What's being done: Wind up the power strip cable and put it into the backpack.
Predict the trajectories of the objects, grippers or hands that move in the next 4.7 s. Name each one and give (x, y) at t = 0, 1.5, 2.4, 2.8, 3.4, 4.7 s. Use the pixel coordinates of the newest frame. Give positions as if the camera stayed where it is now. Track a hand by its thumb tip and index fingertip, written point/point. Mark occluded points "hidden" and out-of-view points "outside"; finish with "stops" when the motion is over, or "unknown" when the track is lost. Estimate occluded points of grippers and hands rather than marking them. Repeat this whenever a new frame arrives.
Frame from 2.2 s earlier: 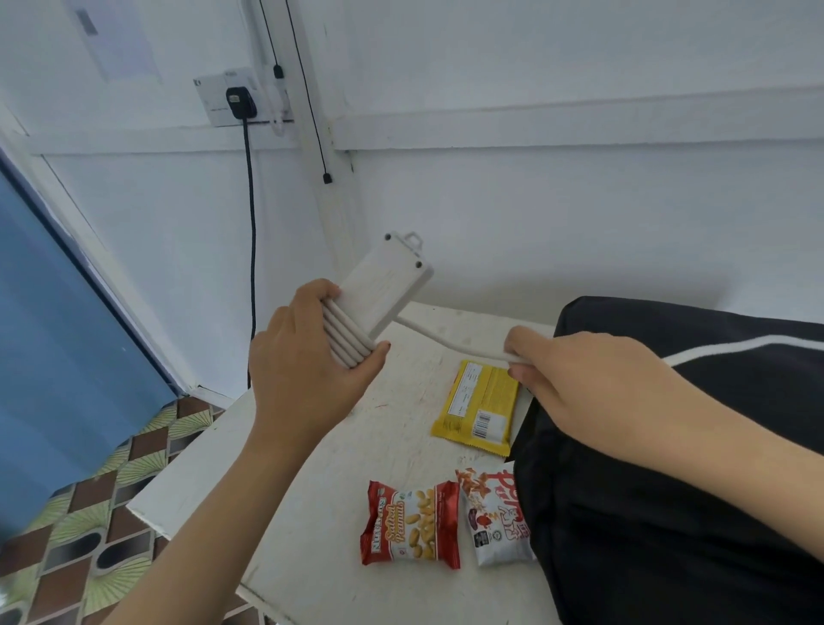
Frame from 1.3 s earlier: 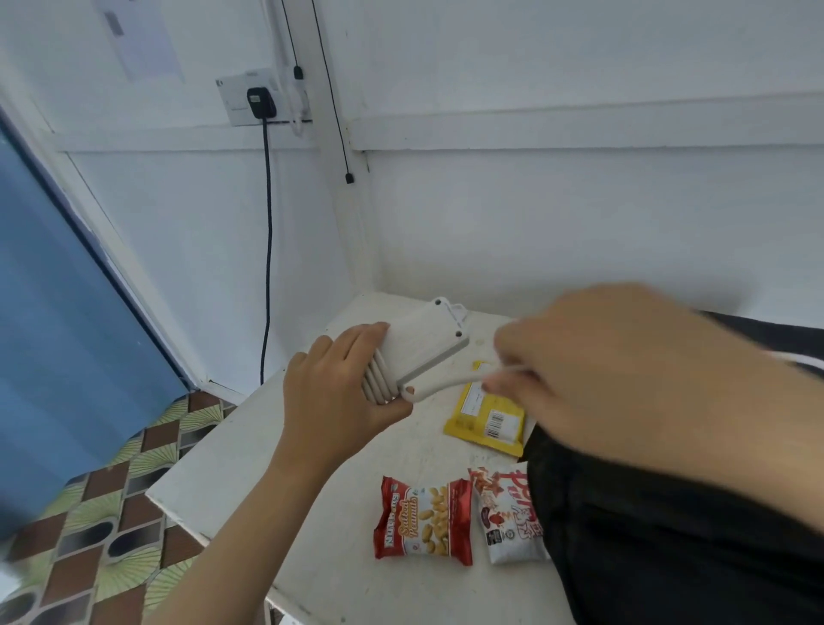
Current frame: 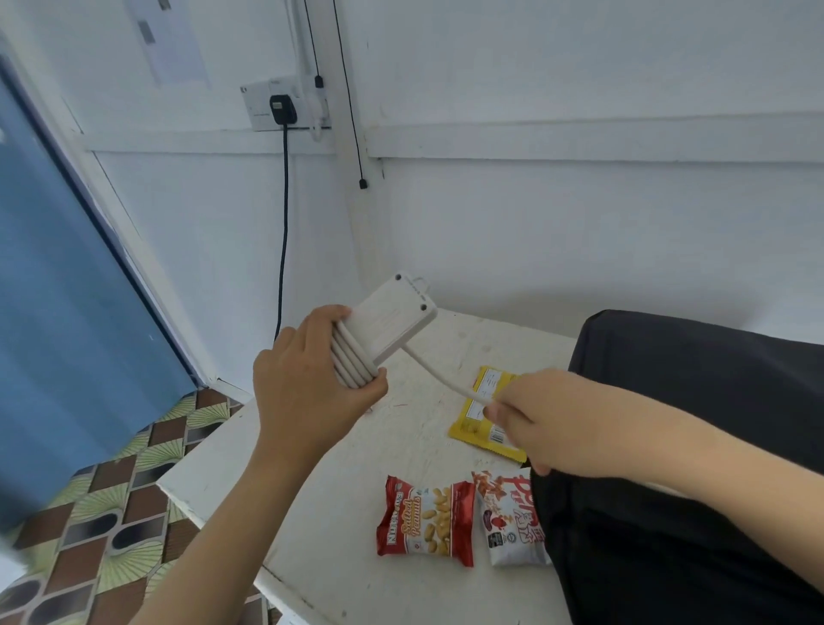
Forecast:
white power strip with cable: (364, 341) (474, 382) (491, 316) (541, 327) (668, 351) (745, 354)
left hand: (389, 368)/(344, 314) (504, 426)/(478, 326) (536, 347)/(482, 280) (581, 365)/(532, 286) (680, 393)/(641, 312) (755, 406)/(784, 281)
right hand: (476, 399)/(513, 434) (516, 290)/(534, 293) (659, 467)/(658, 408) (649, 449)/(685, 470) (698, 453)/(756, 496) outside

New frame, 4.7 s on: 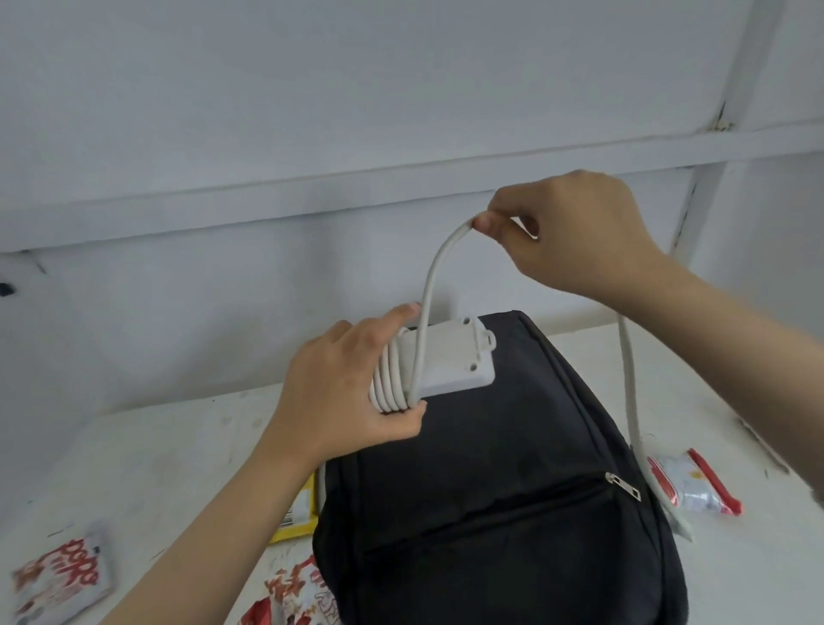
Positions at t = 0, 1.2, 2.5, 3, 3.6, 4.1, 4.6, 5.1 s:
white power strip with cable: (406, 367) (343, 319) (440, 346) (529, 350) (548, 382) (470, 373) (308, 349) (199, 489)
left hand: (426, 404)/(409, 303) (381, 341)/(327, 293) (470, 375)/(429, 321) (550, 381)/(517, 316) (573, 421)/(549, 339) (510, 405)/(483, 325) (347, 359)/(298, 320) (264, 500)/(192, 437)
right hand: (478, 207)/(501, 230) (503, 355)/(535, 379) (562, 434)/(584, 446) (593, 423)/(626, 442) (616, 274)/(609, 296) (524, 391)/(528, 399) (496, 467)/(477, 438) (316, 485)/(316, 500)

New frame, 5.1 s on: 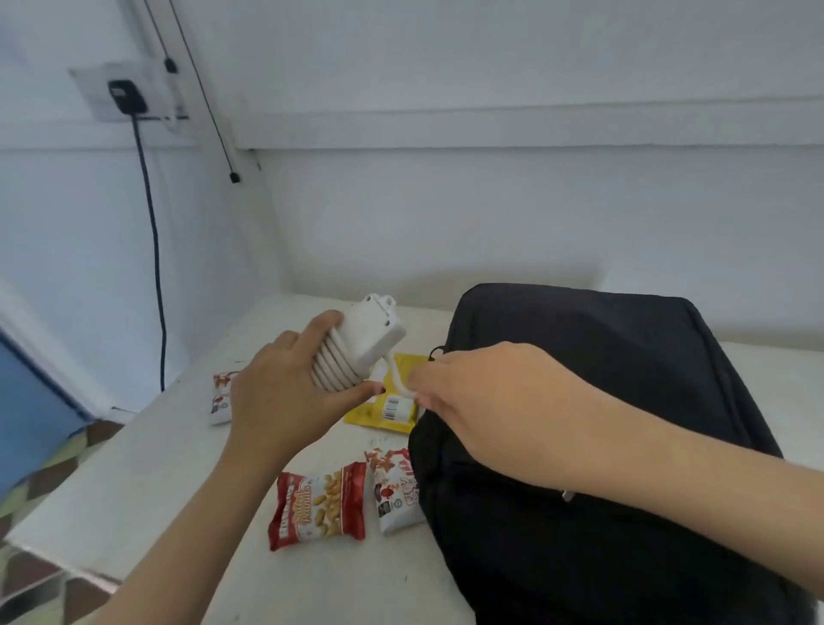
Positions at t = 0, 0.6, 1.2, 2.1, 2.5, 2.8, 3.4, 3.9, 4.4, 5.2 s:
white power strip with cable: (341, 354) (215, 447) outside outside outside outside (543, 598) (658, 568) (693, 580) (776, 604)
left hand: (383, 384)/(340, 318) (276, 455)/(243, 392) outside outside outside outside/(328, 550) outside/(525, 484) outside/(623, 512) outside/(664, 514) outside/(733, 524)
right hand: (430, 384)/(428, 395) (231, 445)/(243, 456) outside/(111, 594) outside outside outside outside/(558, 508) outside/(662, 504) outside/(692, 517) outside/(792, 543)

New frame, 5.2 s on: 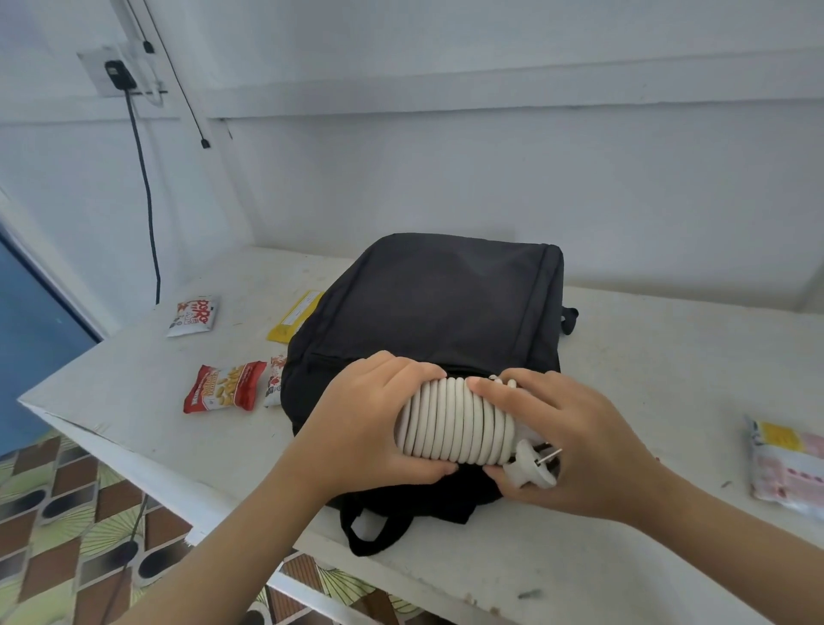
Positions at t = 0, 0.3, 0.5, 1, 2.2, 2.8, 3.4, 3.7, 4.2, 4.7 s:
white power strip with cable: (451, 420) (476, 413) (487, 409) (487, 420) (386, 402) (385, 361) (376, 371) (378, 367) (368, 484) (368, 484)
black backpack: (431, 361) (431, 361) (431, 361) (419, 360) (424, 364) (422, 372) (425, 372) (422, 371) (413, 363) (403, 361)
left hand: (457, 462)/(444, 374) (412, 444)/(397, 343) (373, 481)/(385, 405) (347, 330)/(352, 310) (350, 274)/(391, 280) (346, 275)/(379, 284) (340, 289)/(374, 287) (346, 306)/(373, 285) (340, 334)/(330, 255) (321, 438)/(356, 409)
right hand: (490, 467)/(472, 383) (509, 461)/(502, 380) (515, 461)/(514, 378) (494, 478)/(529, 395) (370, 453)/(415, 400) (368, 406)/(415, 368) (348, 428)/(412, 362) (349, 415)/(413, 365) (414, 460)/(399, 399) (399, 445)/(439, 400)

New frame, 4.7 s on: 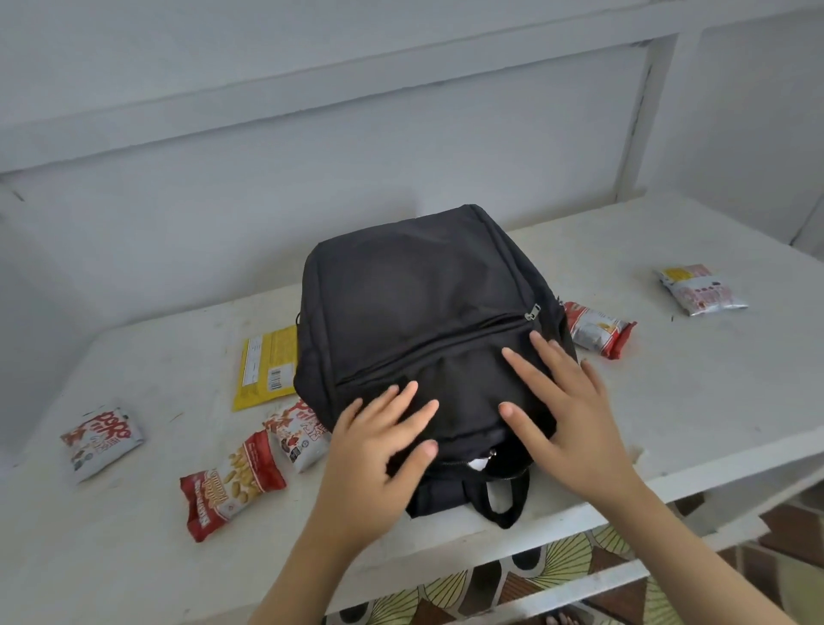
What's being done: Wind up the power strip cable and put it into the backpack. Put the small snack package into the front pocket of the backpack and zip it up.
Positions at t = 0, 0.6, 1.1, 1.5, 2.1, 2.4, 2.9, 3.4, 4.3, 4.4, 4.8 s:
black backpack: (431, 348) (431, 348) (431, 348) (431, 348) (431, 348) (431, 348) (447, 340) (443, 348) (435, 342) stops
pink and yellow snack packet: (699, 289) (699, 289) (693, 284) (689, 280) (615, 301) (585, 300) (437, 331) (427, 303) hidden hidden hidden
red and silver snack packet: (597, 330) (597, 330) (605, 322) (640, 292) (411, 248) (403, 256) (399, 247) (389, 245) (392, 261) (387, 263) (392, 268)
left hand: (430, 439)/(442, 396) (566, 338)/(578, 313) (637, 336)/(617, 322) (660, 301)/(654, 281) (441, 296)/(459, 289) (431, 341)/(428, 337) (407, 271)/(400, 275) (402, 275)/(398, 280) (389, 352)/(392, 335) (378, 354)/(382, 341) (388, 353)/(388, 337)
right hand: (504, 401)/(505, 349) (635, 327)/(647, 293) (682, 301)/(700, 287) (685, 298)/(695, 285) (611, 310)/(617, 301) (587, 311)/(587, 301) (458, 356)/(460, 342) (394, 368)/(404, 318) (406, 296)/(395, 262) (389, 281)/(380, 238) (386, 273)/(383, 243)

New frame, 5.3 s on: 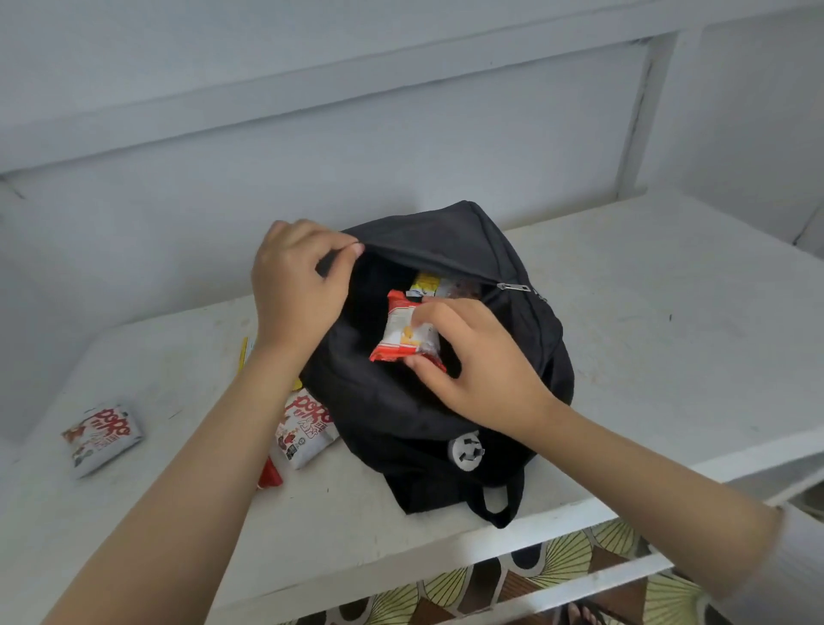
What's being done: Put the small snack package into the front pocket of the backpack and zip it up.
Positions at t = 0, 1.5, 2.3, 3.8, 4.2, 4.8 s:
red and silver snack packet: (409, 331) hidden hidden hidden hidden (364, 289)
red peanut snack packet: (268, 474) (268, 474) (236, 456) (302, 279) (306, 276) (242, 285)
white and red snack packet: (305, 427) (305, 427) (283, 419) (426, 341) (442, 320) (429, 321)
left hand: (351, 240)/(351, 244) (373, 347)/(377, 340) (267, 463)/(260, 422) (358, 302)/(373, 280) (358, 311)/(355, 318) (348, 274)/(349, 281)
right hand: (408, 356)/(413, 323) (421, 352)/(413, 309) (271, 455)/(244, 422) (384, 340)/(389, 335) (401, 336)/(413, 324) (421, 345)/(413, 320)

